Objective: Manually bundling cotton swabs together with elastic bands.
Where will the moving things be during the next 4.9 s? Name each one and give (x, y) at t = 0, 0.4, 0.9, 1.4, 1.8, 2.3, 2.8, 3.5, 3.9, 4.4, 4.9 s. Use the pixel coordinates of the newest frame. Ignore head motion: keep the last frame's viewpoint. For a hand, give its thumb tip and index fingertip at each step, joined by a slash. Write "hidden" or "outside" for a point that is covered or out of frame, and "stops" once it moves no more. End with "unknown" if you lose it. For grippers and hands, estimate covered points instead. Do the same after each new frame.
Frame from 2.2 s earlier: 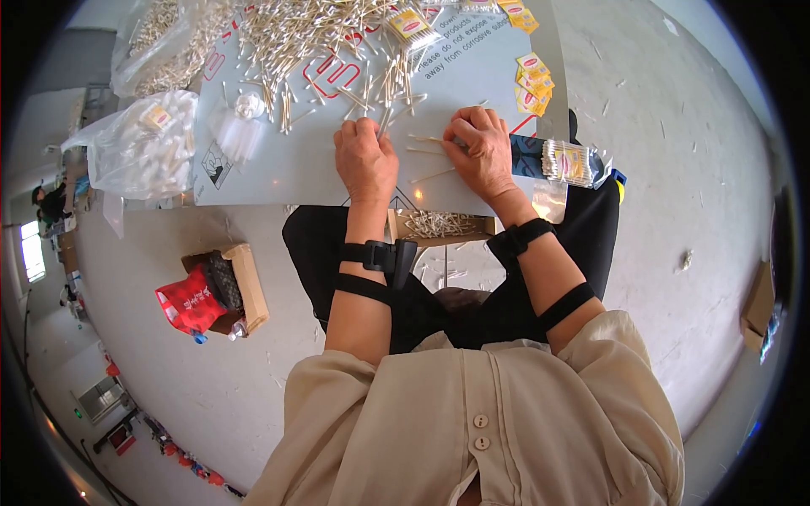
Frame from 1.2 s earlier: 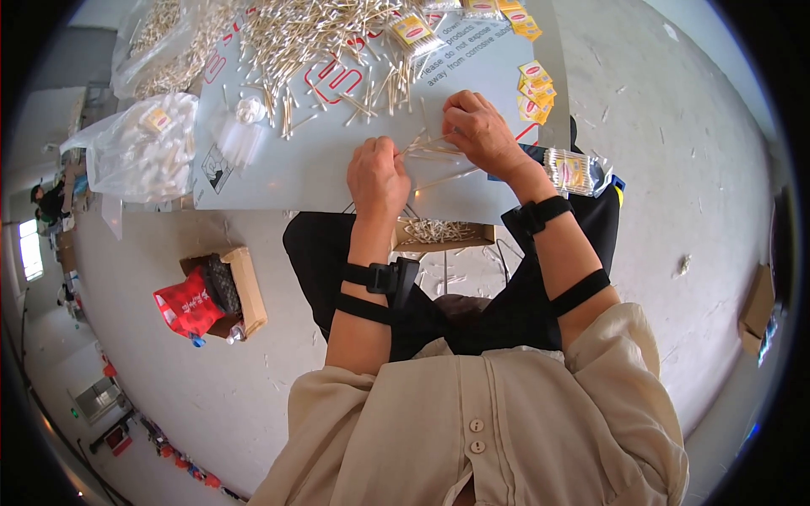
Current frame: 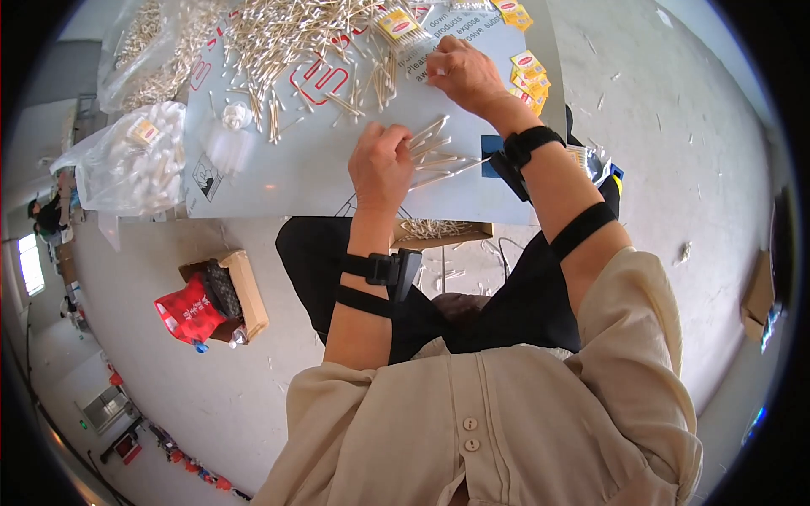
bunch of cotton swabs: (433, 152) (444, 154) (468, 152) (472, 151) (474, 143) (455, 149) (466, 146) (482, 143) (480, 152) (484, 155) (475, 136)
left hand: (400, 144)/(403, 139) (409, 141)/(396, 116) (433, 123)/(425, 99) (439, 128)/(421, 98) (460, 184)/(474, 139) (430, 145)/(434, 128) (348, 98)/(338, 112) (463, 130)/(458, 105) (467, 160)/(454, 120) (484, 177)/(455, 129) (473, 144)/(445, 102)
right hand: (434, 78)/(433, 73) (443, 133)/(442, 131) (493, 108)/(479, 94) (521, 110)/(498, 96) (519, 134)/(510, 119) (458, 154)/(460, 116) unknown

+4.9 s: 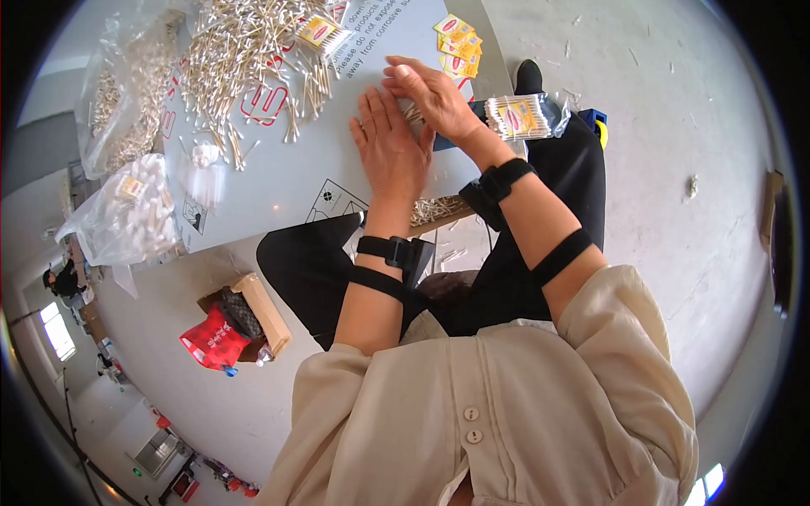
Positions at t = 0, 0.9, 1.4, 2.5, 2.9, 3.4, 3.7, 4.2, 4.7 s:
right hand: (402, 68)/(392, 63) (463, 70)/(438, 59) (480, 71)/(443, 61) (471, 73)/(431, 56) (464, 63)/(423, 53) (470, 73)/(428, 64) (464, 87)/(438, 72) (448, 83)/(431, 68) (404, 151)/(412, 90)

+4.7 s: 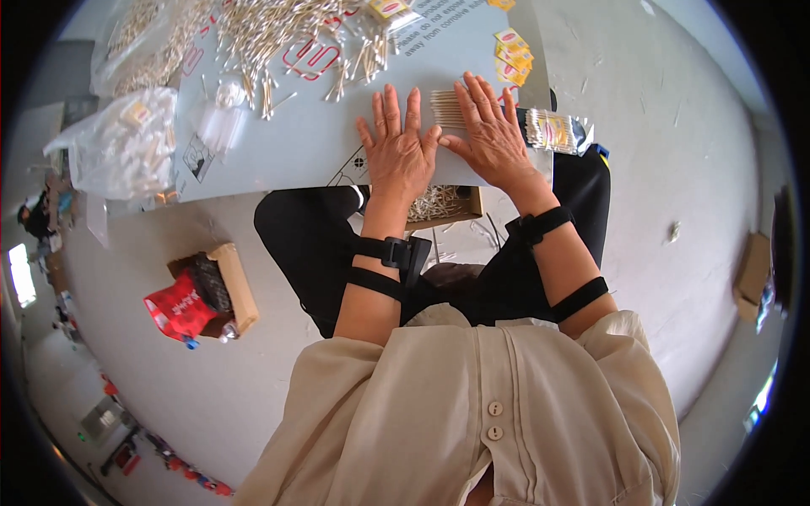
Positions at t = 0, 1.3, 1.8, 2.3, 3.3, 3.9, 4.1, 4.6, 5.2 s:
bunch of cotton swabs: (451, 109) (446, 114) (452, 114) (461, 122) stops
single cotton swab: hidden hidden hidden hidden (474, 99) (491, 109) (497, 131) (456, 180) hidden
left hand: (432, 128)/(412, 91) (395, 75)/(418, 52) (389, 90)/(391, 80) (439, 142)/(429, 117) (432, 142)/(427, 126) (418, 142)/(419, 124) (413, 142)/(414, 125) (400, 139)/(404, 125) (364, 87)/(348, 84)
right hand: (440, 138)/(461, 84) (443, 150)/(464, 91) (446, 148)/(473, 85) (486, 120)/(485, 100) (479, 98)/(477, 94) (490, 118)/(493, 109) (491, 140)/(494, 128) (466, 181)/(464, 176) (456, 183)/(460, 179)

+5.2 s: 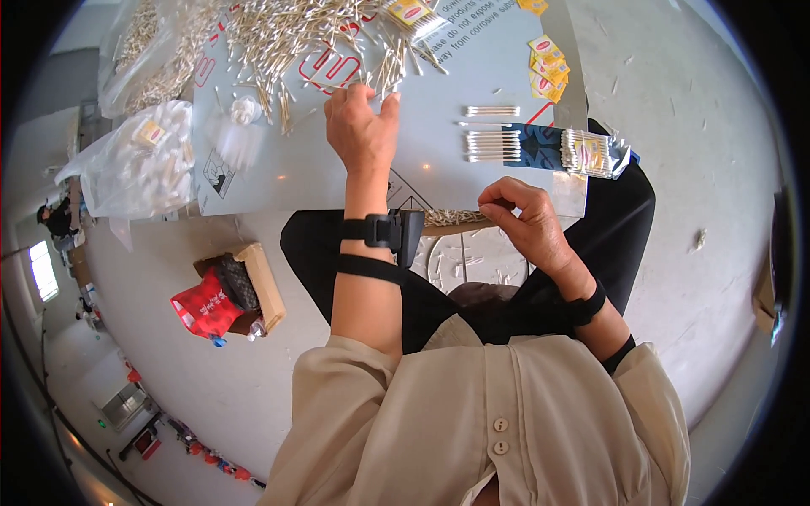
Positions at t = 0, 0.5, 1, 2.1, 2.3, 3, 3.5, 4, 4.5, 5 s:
bunch of cotton swabs: (492, 144) (492, 144) (492, 144) (493, 136) (491, 130) (491, 131) (481, 128) (477, 129) (477, 131) hidden
single cotton swab: hidden (392, 109) (477, 172) hidden hidden hidden hidden hidden hidden hidden
left hand: (386, 98)/(369, 95) (386, 128)/(383, 135) (477, 187)/(469, 169) (484, 170)/(436, 121) (489, 149)/(446, 103) (502, 162)/(454, 110) (485, 145)/(442, 90) (492, 165)/(470, 103) (492, 164)/(467, 104) unknown
right hand: (485, 208)/(488, 205) (484, 201)/(486, 191) (484, 185)/(487, 171) (486, 174)/(500, 96) (487, 163)/(502, 98) (536, 111)/(535, 82) (586, 112)/(560, 85) (506, 205)/(511, 163) (508, 196)/(516, 146) (513, 186)/(521, 150)

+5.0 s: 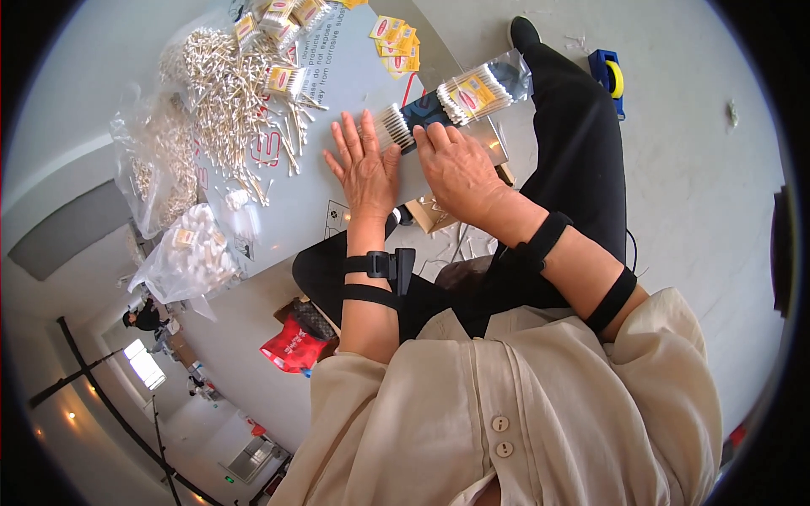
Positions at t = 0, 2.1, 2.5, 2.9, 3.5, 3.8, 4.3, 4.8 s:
bunch of cotton swabs: hidden (401, 127) (394, 128) (401, 124) (437, 109) (442, 106) (445, 105) (436, 111)
right hand: (433, 164)/(425, 128) (420, 135)/(400, 97) (427, 176)/(408, 118) (470, 128)/(472, 50) (475, 138)/(477, 58) unknown

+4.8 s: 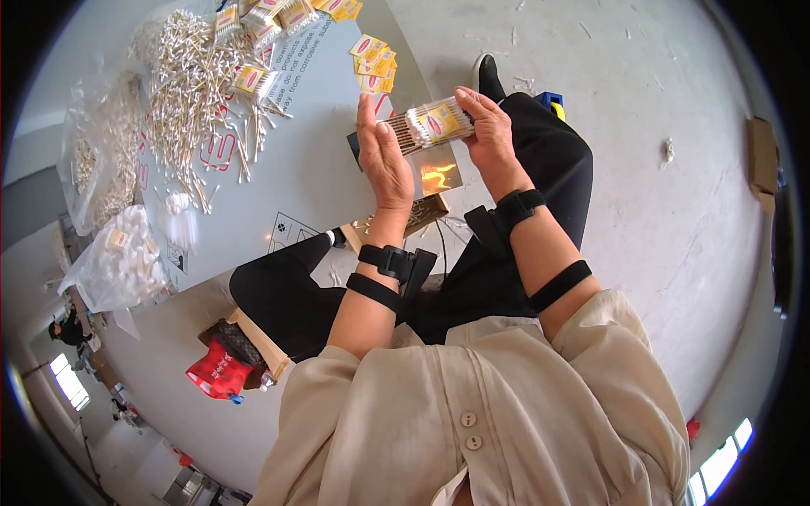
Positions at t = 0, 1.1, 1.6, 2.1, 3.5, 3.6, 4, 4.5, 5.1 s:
clear swab packet with yellow label: (440, 120) (439, 119) (440, 120) (450, 116) (467, 111) (467, 112) (469, 111) (470, 109) (494, 108)
dark blue patterned card: (356, 148) (356, 148) (356, 148) (356, 148) (371, 147) (370, 147) (371, 147) (371, 146) (377, 143)
left hand: (381, 124)/(364, 97) (383, 113)/(381, 89) (375, 103)/(370, 79) (388, 104)/(382, 77) (469, 149)/(417, 108) (470, 150)/(417, 108) (470, 167)/(424, 123) (462, 162)/(422, 118) (480, 149)/(454, 107)
right hand: (457, 91)/(456, 88) (453, 88)/(451, 89) (454, 101)/(445, 92) (437, 118)/(441, 112) (448, 112)/(442, 111) (447, 113)/(442, 110) (444, 113)/(441, 112) (439, 118)/(438, 116) (469, 105)/(471, 105)

